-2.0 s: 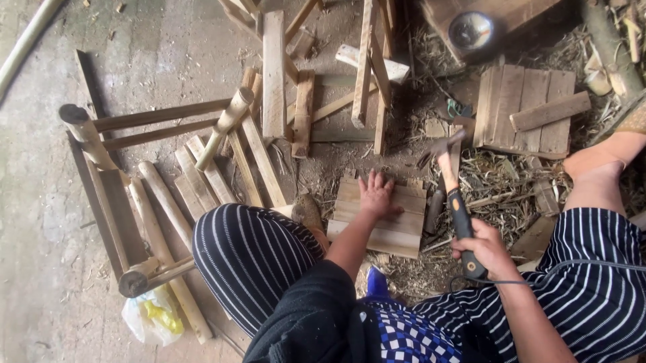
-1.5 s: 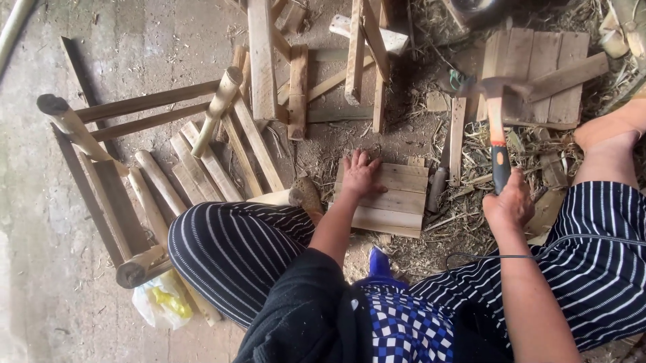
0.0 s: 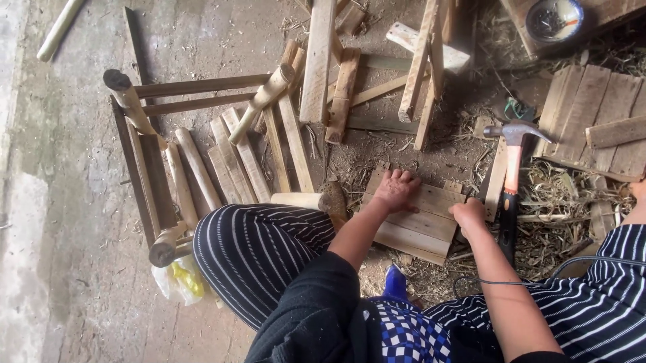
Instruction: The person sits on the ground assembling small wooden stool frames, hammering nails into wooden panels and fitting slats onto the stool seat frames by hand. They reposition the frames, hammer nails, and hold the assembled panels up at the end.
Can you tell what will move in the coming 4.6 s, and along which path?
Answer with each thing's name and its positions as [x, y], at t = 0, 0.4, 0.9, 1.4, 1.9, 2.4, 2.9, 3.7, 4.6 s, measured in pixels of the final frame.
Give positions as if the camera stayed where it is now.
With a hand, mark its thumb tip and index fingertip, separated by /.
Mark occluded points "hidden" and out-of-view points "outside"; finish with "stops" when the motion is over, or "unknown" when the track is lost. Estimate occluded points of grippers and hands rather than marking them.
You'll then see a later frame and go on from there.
thin tapered wooden slat: [432, 190] [432, 190] [432, 190] [423, 185] [377, 153] [351, 140] stops
left hand: [418, 212]/[419, 181] [418, 211]/[418, 182] [416, 212]/[417, 180] [413, 184]/[412, 179] [362, 160]/[360, 164] [369, 174]/[369, 170] [362, 187]/[365, 180] [377, 188]/[366, 175] [406, 247]/[432, 208]
right hand: [453, 212]/[463, 206] [452, 212]/[460, 211] [462, 204]/[463, 203] [459, 199]/[465, 194] [459, 199]/[466, 193] [456, 204]/[466, 199] [461, 203]/[467, 200] [458, 202]/[464, 193] [462, 193]/[459, 196]

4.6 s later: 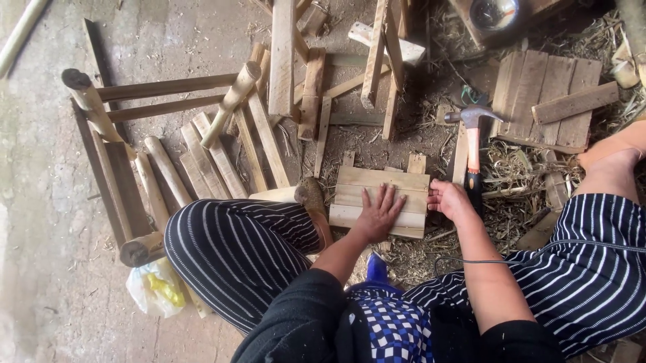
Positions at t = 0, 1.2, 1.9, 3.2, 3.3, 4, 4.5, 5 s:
claw hammer with black and orange grip: [473, 171] [481, 185] [475, 173] [457, 194] [464, 188] [443, 199] stops
slatted wooden stool seat panel: [381, 202] [393, 221] [387, 211] stops
left hand: [384, 235]/[404, 195] [370, 205]/[371, 191] [391, 208]/[390, 186] [392, 224]/[401, 196] [393, 224]/[401, 196] [394, 229]/[402, 195] stops
right hand: [432, 179]/[430, 183] [466, 175]/[468, 169] [471, 198]/[487, 191] [450, 196]/[450, 200] [454, 190]/[459, 195] [430, 188]/[430, 200] [432, 192]/[433, 199] [429, 196]/[432, 205]

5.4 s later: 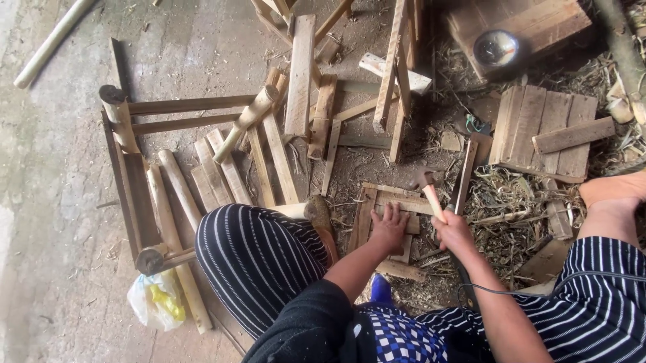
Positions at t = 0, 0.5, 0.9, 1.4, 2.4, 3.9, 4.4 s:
claw hammer with black and orange grip: [445, 225] [449, 221] [475, 225] [483, 229] [473, 231] stops
slatted wooden stool seat panel: [389, 231] [390, 231] [390, 234] [396, 235] [406, 210] [401, 220] [394, 227]
left hand: [400, 254]/[407, 214] [404, 239]/[404, 209] [380, 208]/[357, 197] [392, 215]/[386, 201] [402, 233]/[408, 222] [395, 207]/[385, 203] [387, 202]/[381, 196]
right hand: [432, 219]/[434, 228] [439, 214]/[440, 223] [463, 208]/[463, 214] [473, 209]/[474, 213] [475, 196]/[470, 185] [432, 200]/[442, 188] [429, 203]/[435, 198]

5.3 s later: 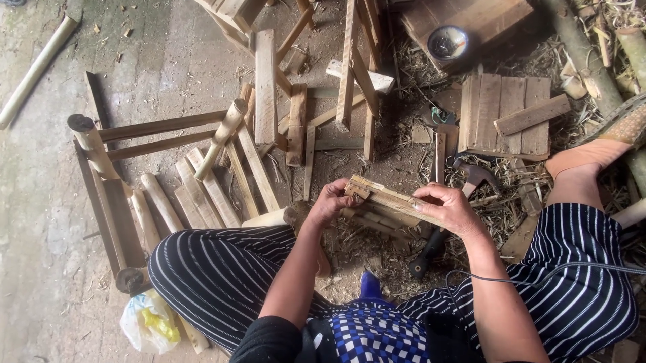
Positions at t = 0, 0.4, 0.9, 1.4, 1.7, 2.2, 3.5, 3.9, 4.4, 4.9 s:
claw hammer with black and orange grip: [451, 217] [451, 217] [451, 217] [454, 218] [460, 219] [473, 206] [432, 204] [423, 209] stops
slatted wooden stool seat panel: [388, 208] [388, 210] [377, 227] [379, 228] [383, 228] [379, 222] [382, 219] stops
left hand: [363, 201]/[360, 189] [362, 208]/[363, 189] [358, 203]/[357, 190] [353, 200]/[350, 195] [360, 204]/[353, 198] [356, 195]/[346, 193] [359, 197]/[348, 200] stops
right hand: [412, 209]/[409, 197] [407, 220]/[406, 208] [407, 202]/[406, 195] [443, 221]/[460, 220] [447, 221]/[456, 218] [462, 205]/[464, 209] [420, 200]/[427, 193] [411, 205]/[415, 197] stops

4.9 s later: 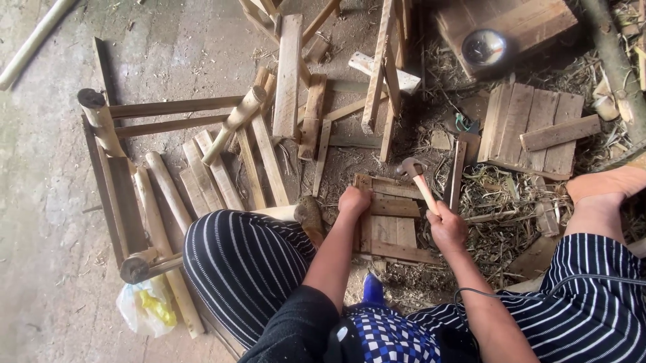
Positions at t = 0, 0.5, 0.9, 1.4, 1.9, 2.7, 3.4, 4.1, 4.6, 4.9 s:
claw hammer with black and orange grip: [437, 216] [438, 214] [441, 210] [468, 213] [463, 219] [451, 221] [448, 219] [451, 220] [452, 225] [433, 222]
slatted wooden stool seat panel: [392, 219] [389, 218] [389, 217] [396, 191] [395, 217] [392, 223] [384, 219] [391, 248] [393, 229] [394, 230]
left hand: [372, 192]/[355, 198] [371, 191]/[355, 199] [372, 190]/[355, 193] [403, 191]/[391, 182] [420, 230]/[416, 229] [408, 250]/[413, 237] [398, 241]/[414, 224] [376, 224]/[370, 211] [372, 201]/[363, 201] [371, 201]/[362, 206]
right hand: [425, 213]/[431, 204] [428, 211]/[435, 203] [431, 204]/[432, 202] [461, 196]/[463, 200] [461, 195]/[461, 191] [443, 203]/[445, 207] [437, 198]/[441, 204] [435, 221]/[438, 208] [440, 221]/[442, 208] [429, 220]/[427, 209]

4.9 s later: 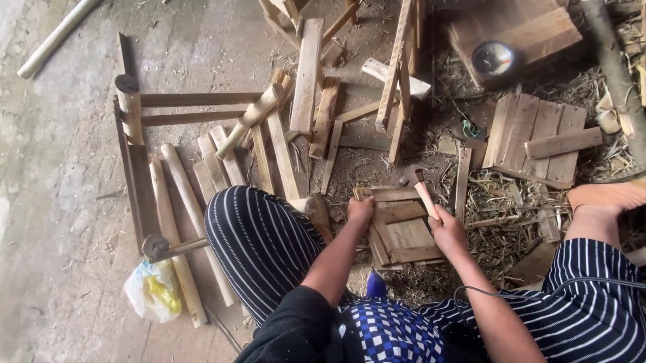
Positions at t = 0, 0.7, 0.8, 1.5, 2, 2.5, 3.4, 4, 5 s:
claw hammer with black and orange grip: [437, 222] [440, 214] [434, 217] [432, 217] [475, 212] [490, 214] [452, 211] [449, 208] [438, 212]
slatted wooden stool seat panel: [399, 228] [398, 228] [397, 229] [399, 227] [407, 216] [411, 208] [394, 217] [398, 223] [390, 228]
left hand: [378, 198]/[368, 203] [376, 202]/[364, 206] [376, 202]/[362, 204] [377, 200]/[366, 204] [399, 194]/[386, 191] [428, 223]/[437, 213] [410, 249]/[423, 227] [413, 266]/[423, 225] [415, 215]/[403, 200]
right hand: [433, 219]/[432, 208] [432, 205]/[434, 196] [426, 210]/[426, 201] [424, 210]/[426, 201] [474, 195]/[475, 189] [492, 196]/[496, 189] [446, 205]/[452, 207] [429, 206]/[441, 201] [423, 219]/[430, 207]

